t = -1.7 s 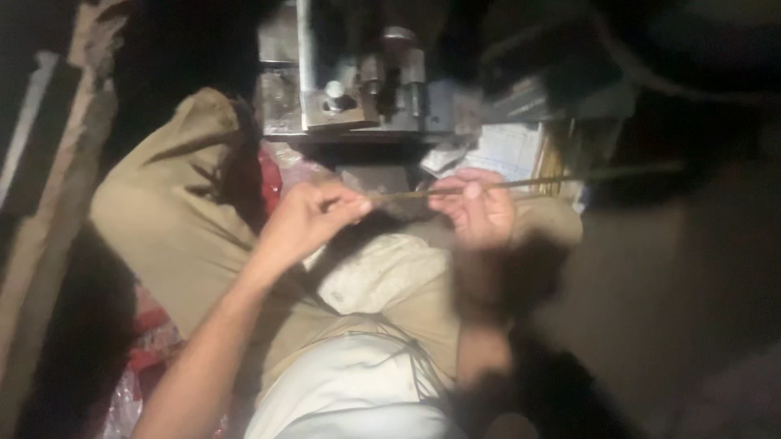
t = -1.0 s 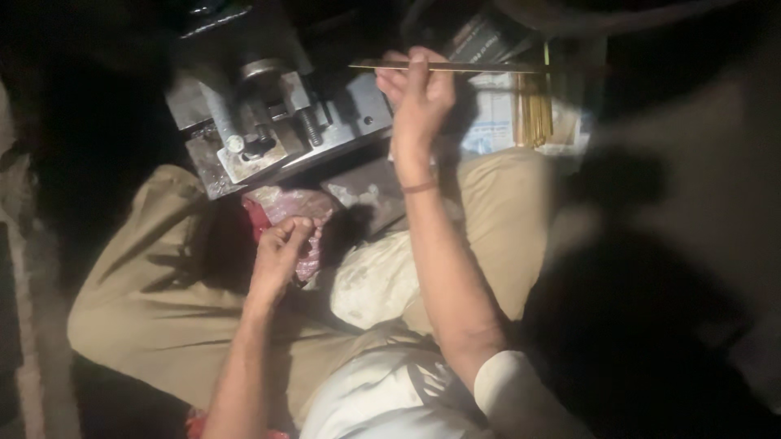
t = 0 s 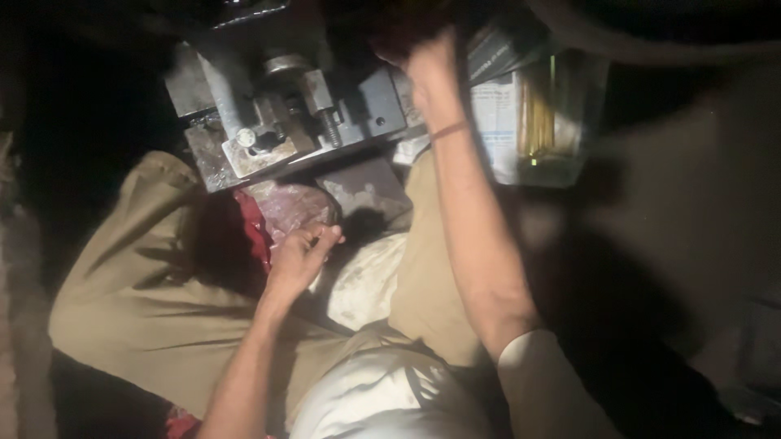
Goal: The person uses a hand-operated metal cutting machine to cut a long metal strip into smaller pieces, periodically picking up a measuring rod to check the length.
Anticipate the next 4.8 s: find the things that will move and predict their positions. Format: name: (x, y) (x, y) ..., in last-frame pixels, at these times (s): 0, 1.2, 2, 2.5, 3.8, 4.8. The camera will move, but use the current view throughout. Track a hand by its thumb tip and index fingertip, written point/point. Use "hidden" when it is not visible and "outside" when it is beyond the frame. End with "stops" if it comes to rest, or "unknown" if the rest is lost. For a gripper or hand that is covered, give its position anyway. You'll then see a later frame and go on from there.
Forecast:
left hand: (336, 231)/(339, 244) (346, 242)/(348, 243) (341, 245)/(346, 244) (337, 255)/(341, 247) (210, 108)/(164, 94) (233, 98)/(227, 78)
right hand: (407, 28)/(406, 9) (420, 44)/(426, 38) (426, 37)/(415, 30) (431, 37)/(423, 35) (467, 36)/(459, 48) (468, 34)/(460, 26)

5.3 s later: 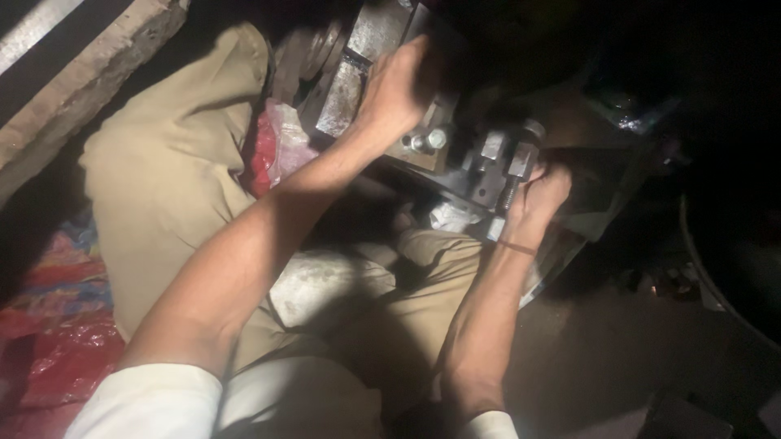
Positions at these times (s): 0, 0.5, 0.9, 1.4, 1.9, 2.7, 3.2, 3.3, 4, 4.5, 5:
left hand: (420, 66)/(425, 32) (422, 71)/(422, 37) (422, 72)/(422, 33) (432, 71)/(440, 48) (450, 92)/(437, 88) (451, 90)/(441, 87) (447, 90)/(435, 78) (448, 90)/(437, 78) (447, 88)/(439, 91) (447, 86)/(441, 74) (441, 85)/(433, 84)
right hand: (550, 164)/(550, 168) (554, 162)/(552, 150) (551, 166)/(550, 167) (553, 162)/(552, 153) (555, 153)/(551, 152) (550, 163)/(548, 148) (543, 161)/(536, 157) (544, 160)/(541, 153) stops

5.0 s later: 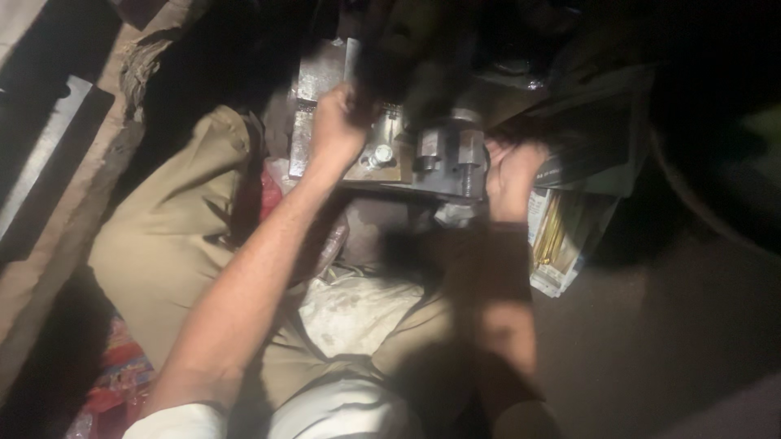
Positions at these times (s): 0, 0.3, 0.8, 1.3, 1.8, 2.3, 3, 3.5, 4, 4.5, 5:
left hand: (377, 103)/(371, 105) (386, 101)/(385, 105) (383, 102)/(385, 104) (377, 99)/(375, 102) (383, 100)/(387, 114) (377, 102)/(384, 104) (369, 104)/(381, 108) (385, 104)/(391, 113) stops
right hand: (528, 132)/(524, 120) (528, 123)/(519, 110) (523, 137)/(519, 126) (525, 127)/(518, 132) (527, 127)/(517, 116) (520, 134)/(513, 131) (526, 136)/(519, 131) (524, 126)/(517, 123) stops

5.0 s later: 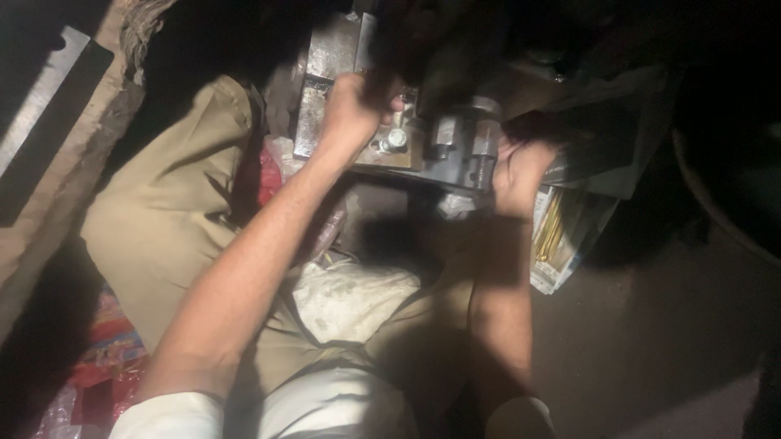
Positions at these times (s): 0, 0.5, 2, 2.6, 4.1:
long thin brass strip: hidden hidden (357, 69) (357, 69) (399, 84)

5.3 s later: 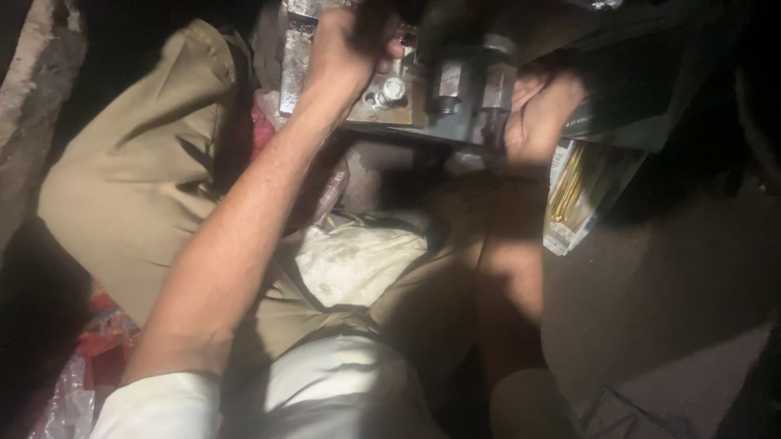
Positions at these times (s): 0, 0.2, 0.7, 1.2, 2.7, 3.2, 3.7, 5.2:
long thin brass strip: (406, 28) (404, 28) (401, 26) (406, 29) (341, 4) stops
left hand: (390, 14)/(394, 40) (384, 8)/(389, 38) (378, 12)/(387, 23) (392, 16)/(396, 28) (384, 17)/(390, 39) stops

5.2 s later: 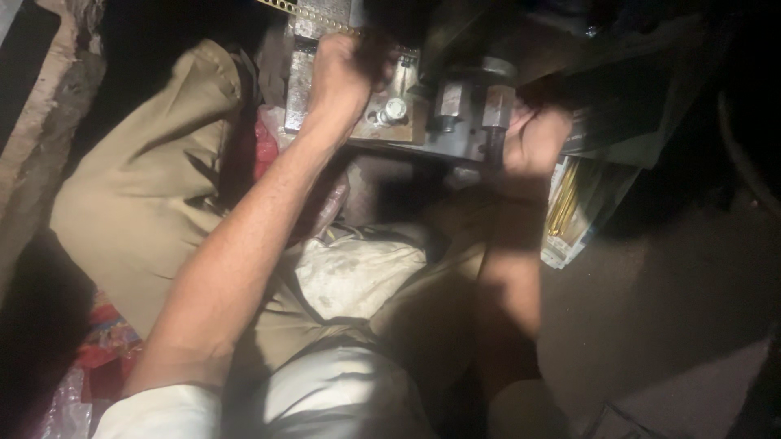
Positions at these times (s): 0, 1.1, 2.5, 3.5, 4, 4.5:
right hand: (544, 90)/(528, 88) (535, 94)/(530, 101) (532, 99)/(538, 97) (532, 99)/(523, 103) (527, 98)/(524, 110) (530, 94)/(532, 104)

